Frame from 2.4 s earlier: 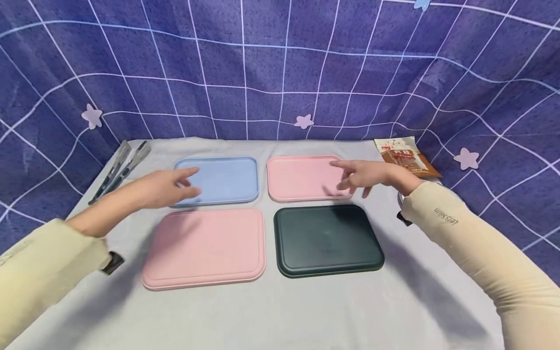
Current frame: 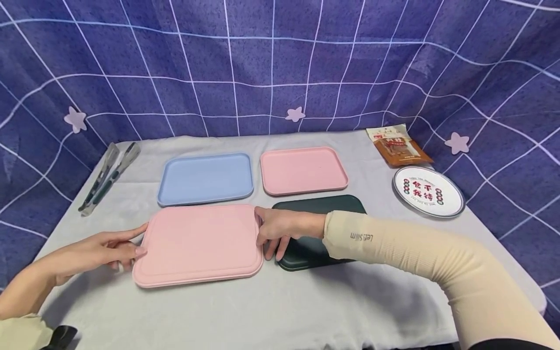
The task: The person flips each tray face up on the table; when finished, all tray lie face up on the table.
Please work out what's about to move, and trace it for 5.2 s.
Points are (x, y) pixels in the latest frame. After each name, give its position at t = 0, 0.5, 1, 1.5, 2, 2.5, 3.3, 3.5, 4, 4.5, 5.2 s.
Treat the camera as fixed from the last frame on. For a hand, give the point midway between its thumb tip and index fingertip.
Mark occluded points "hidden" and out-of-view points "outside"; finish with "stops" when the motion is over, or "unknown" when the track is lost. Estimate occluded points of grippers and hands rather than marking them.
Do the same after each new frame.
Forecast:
pink plastic tray: (201, 245) (199, 240) (198, 232) (198, 230) (200, 228) (200, 224) (207, 224) (210, 224) (215, 224) (219, 222) (241, 217)
left hand: (137, 236) (136, 225) (139, 213) (141, 214) (142, 213) (148, 206) (163, 211) (165, 211) (168, 221) (171, 217) (175, 204)
right hand: (248, 236) (247, 229) (249, 227) (249, 223) (249, 223) (249, 224) (185, 172) (167, 173) (159, 182) (165, 176) (205, 165)

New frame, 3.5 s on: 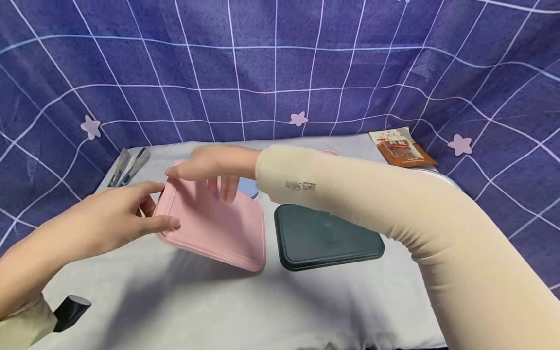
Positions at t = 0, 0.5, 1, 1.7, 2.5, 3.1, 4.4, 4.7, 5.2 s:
pink plastic tray: (214, 221) (219, 221) (223, 219) (244, 214) (283, 195) (251, 187) (219, 209) (218, 213) (216, 221)
left hand: (173, 209) (175, 218) (178, 214) (182, 203) (198, 221) (187, 203) (145, 216) (146, 222) (146, 227)
right hand: (175, 174) (168, 182) (173, 177) (210, 166) (298, 142) (292, 150) (270, 184) (268, 191) (265, 201)

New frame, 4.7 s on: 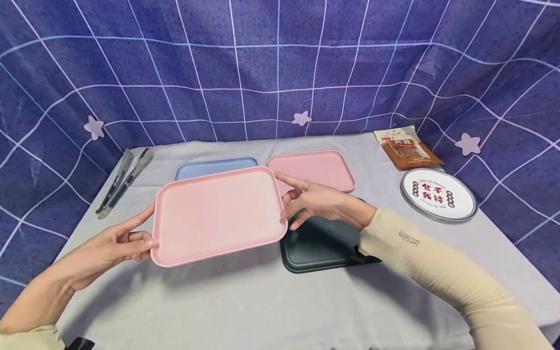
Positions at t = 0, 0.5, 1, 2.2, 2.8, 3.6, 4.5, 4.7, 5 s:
pink plastic tray: (220, 215) (217, 222) (215, 230) (212, 241) stops
left hand: (147, 223) (148, 229) (148, 234) (152, 244) (153, 244) (154, 244) (155, 243) (156, 243) (153, 233)
right hand: (270, 192) (267, 202) (265, 210) (260, 221) (259, 222) (260, 222) (259, 223) (259, 223) (265, 212)

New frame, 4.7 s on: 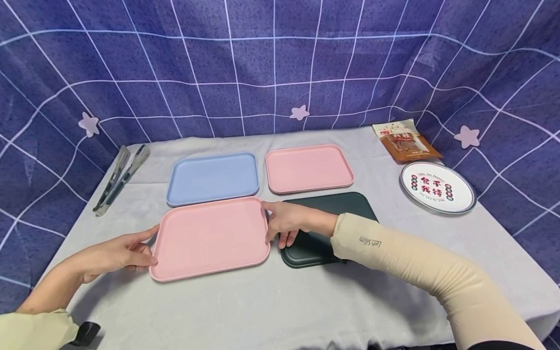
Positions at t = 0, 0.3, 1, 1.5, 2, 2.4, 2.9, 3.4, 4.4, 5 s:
dark green plastic tray: (333, 229) (333, 229) (333, 229) (327, 229) (327, 229) (327, 229) (327, 229) (327, 227) (328, 214) (332, 208)
left hand: (153, 240) (150, 230) (250, 218) (265, 252) (265, 256) (273, 249) (270, 241) (269, 238) (278, 212) (287, 199)
right hand: (257, 219) (262, 208) (350, 204) (358, 210) (358, 210) (358, 210) (358, 210) (360, 211) (365, 213) (365, 212)

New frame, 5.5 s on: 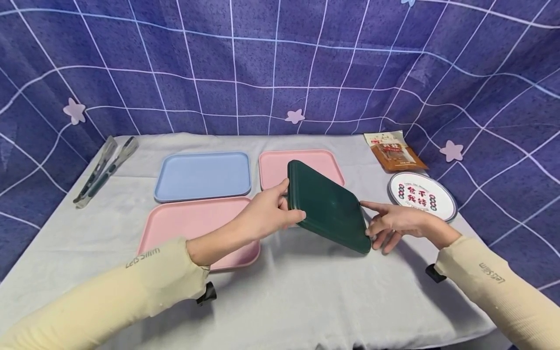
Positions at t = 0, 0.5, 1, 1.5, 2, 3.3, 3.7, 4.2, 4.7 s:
dark green plastic tray: (329, 208) (331, 207) (333, 205) (337, 203) (344, 204) (403, 183) (372, 176) (350, 177) (332, 193)
left hand: (290, 194) (295, 192) (299, 190) (302, 186) (316, 193) (294, 212) (298, 195) (282, 185) (270, 192)
right hand: (357, 216) (340, 183) (297, 165) (298, 169) (313, 167) (423, 131) (404, 140) (389, 153) (379, 181)

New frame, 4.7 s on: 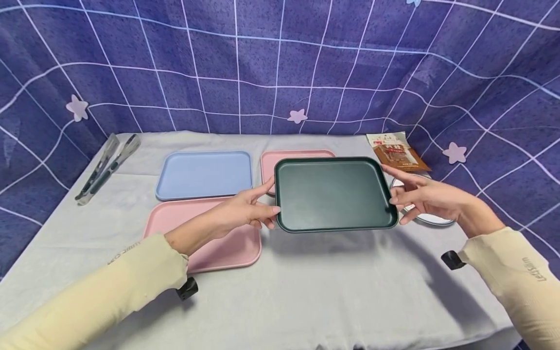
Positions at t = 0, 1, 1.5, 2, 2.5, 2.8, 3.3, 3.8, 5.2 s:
dark green plastic tray: (334, 193) (319, 224) (318, 225) (317, 224) (316, 224) (318, 225) (317, 225) (318, 226) hidden
left hand: (272, 192) (263, 224) stops
right hand: (381, 182) (358, 216) stops

